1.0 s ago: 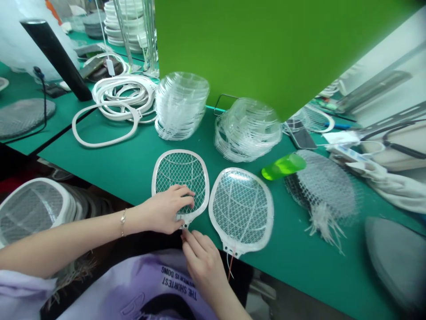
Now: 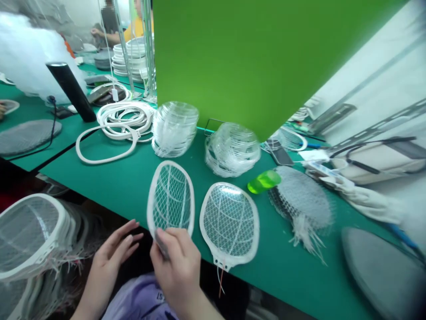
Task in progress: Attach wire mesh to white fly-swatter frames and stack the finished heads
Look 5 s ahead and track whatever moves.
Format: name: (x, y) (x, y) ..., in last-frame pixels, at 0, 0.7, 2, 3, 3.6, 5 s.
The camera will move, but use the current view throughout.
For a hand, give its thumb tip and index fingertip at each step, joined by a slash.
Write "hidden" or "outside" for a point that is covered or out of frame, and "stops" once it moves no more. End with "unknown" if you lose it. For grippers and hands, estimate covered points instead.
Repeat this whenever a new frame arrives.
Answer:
white swatter head half with open mesh: (171, 203) (203, 213) (224, 220) (220, 223) (221, 226) (215, 211)
white swatter head half with layered mesh: (230, 223) (223, 222) (214, 226) stops
left hand: (130, 232)/(132, 221) (186, 201)/(180, 188) (222, 223)/(227, 204) (234, 212)/(233, 186) (242, 217)/(238, 184) (211, 221)/(220, 201)
right hand: (162, 237)/(158, 234) (263, 220)/(260, 217) (256, 220)/(258, 211) (234, 208)/(244, 194) (233, 200)/(231, 184) (203, 221)/(217, 198)

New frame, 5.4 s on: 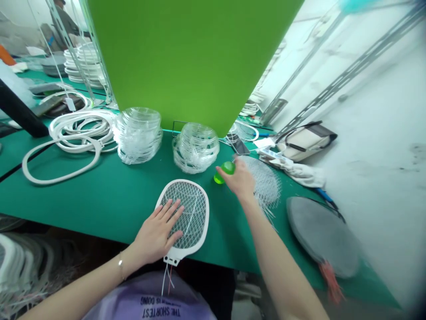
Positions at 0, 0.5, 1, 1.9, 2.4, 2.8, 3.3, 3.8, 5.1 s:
white swatter head half with open mesh: (182, 218) (182, 215) (182, 225) (180, 223) (178, 224) (178, 232) (182, 275) (137, 219) outside
white swatter head half with layered mesh: (182, 220) (182, 220) (182, 220) (182, 220) (182, 220) (177, 235) (180, 286) (135, 223) hidden
small green bottle: (224, 172) (200, 242) (204, 178) (209, 176) (224, 173) stops
white oval swatter frame: (61, 161) (61, 161) (61, 161) (61, 161) (61, 161) (61, 161) (61, 161) (61, 161) (62, 175)
left hand: (183, 230)/(186, 205) (184, 233)/(186, 206) (183, 243)/(185, 211) (158, 243)/(166, 220) (145, 237)/(141, 252) (165, 262)/(167, 270) (134, 285)/(143, 261) (101, 224)/(107, 218) unknown
right hand: (220, 163)/(232, 157) (188, 237)/(195, 227) (197, 171)/(207, 169) (199, 168)/(212, 165) (216, 190)/(224, 189) (206, 229)/(208, 218) (230, 278)/(222, 271) (172, 306)/(175, 251) (75, 184)/(76, 185)

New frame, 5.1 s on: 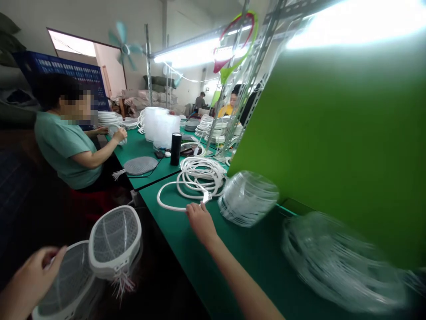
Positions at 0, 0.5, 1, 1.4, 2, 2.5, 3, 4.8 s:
white oval swatter frame: (181, 196) (230, 258) outside stops
white oval swatter frame: hidden (197, 183) (189, 223) (237, 284) (243, 290) stops

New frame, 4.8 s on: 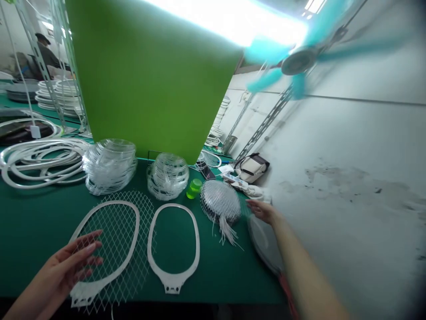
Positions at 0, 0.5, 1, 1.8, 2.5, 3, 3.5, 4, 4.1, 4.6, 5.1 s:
oval wire mesh with white lead: (113, 252) (115, 255) (112, 259) (113, 262) (109, 262) (111, 260) (106, 260) (97, 250) (101, 247) (98, 239) (97, 239)
oval wire mesh with white lead: (236, 210) (236, 213) (236, 216) (245, 197) (249, 192) (249, 195) (255, 185) (198, 239) (197, 237) (190, 233) (190, 233)
left hand: (97, 247)/(97, 233) (100, 250)/(100, 236) (94, 255)/(95, 240) (95, 259)/(96, 243) (88, 262)/(90, 245) (91, 262)/(92, 245) (85, 263)/(86, 245) (77, 246)/(77, 235) (81, 241)/(82, 230) (71, 273)/(51, 233) (79, 287)/(80, 239)

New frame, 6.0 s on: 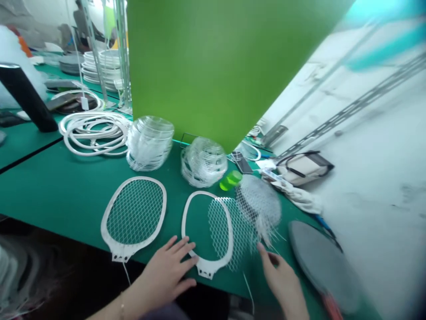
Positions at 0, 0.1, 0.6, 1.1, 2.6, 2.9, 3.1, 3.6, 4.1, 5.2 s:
oval wire mesh with white lead: (232, 234) (226, 236) (202, 234) (197, 231) (196, 227) stops
clear ribbed plastic spacer: hidden hidden hidden hidden (146, 129) (143, 172) (142, 211) (176, 168) (158, 163) (137, 213)
left hand: (194, 286)/(204, 263) (183, 275)/(192, 265) (182, 268)/(175, 222) (183, 268)/(187, 238) (134, 129)/(146, 130) (106, 221)/(129, 210) (101, 263)/(127, 253) (119, 251)/(139, 214) (117, 254)/(136, 205) (140, 193)/(146, 184)
right hand: (257, 242)/(261, 255) (248, 244)/(249, 251) (223, 244)/(220, 243) (218, 241)/(220, 245) unknown

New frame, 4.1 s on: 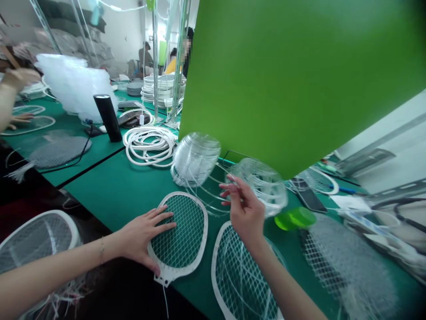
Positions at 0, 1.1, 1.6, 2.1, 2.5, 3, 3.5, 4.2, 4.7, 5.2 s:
clear ribbed plastic spacer: (254, 271) (254, 271) (254, 271) (254, 271) (254, 271) (254, 271) (254, 271) (258, 285) (251, 279) (249, 279)
clear ribbed plastic spacer: (210, 187) (177, 232) (177, 233) (178, 231) (177, 233) (178, 230) (180, 229) (176, 232) stops
left hand: (158, 276)/(178, 224) (182, 211)/(187, 202) (183, 214)/(188, 203) (184, 215)/(188, 203) (183, 229)/(192, 207) (160, 261)/(187, 218) (159, 263)/(187, 215) (262, 265)/(259, 236) (256, 268)/(249, 237) (257, 271)/(251, 237)
right hand: (235, 185)/(232, 175) (194, 198)/(190, 196) (192, 197)/(190, 199) (175, 256)/(179, 250) (173, 269)/(175, 271) (171, 272)/(174, 272) (163, 267)/(174, 260) (279, 241)/(272, 242) (259, 233)/(253, 228) (256, 230)/(248, 230)

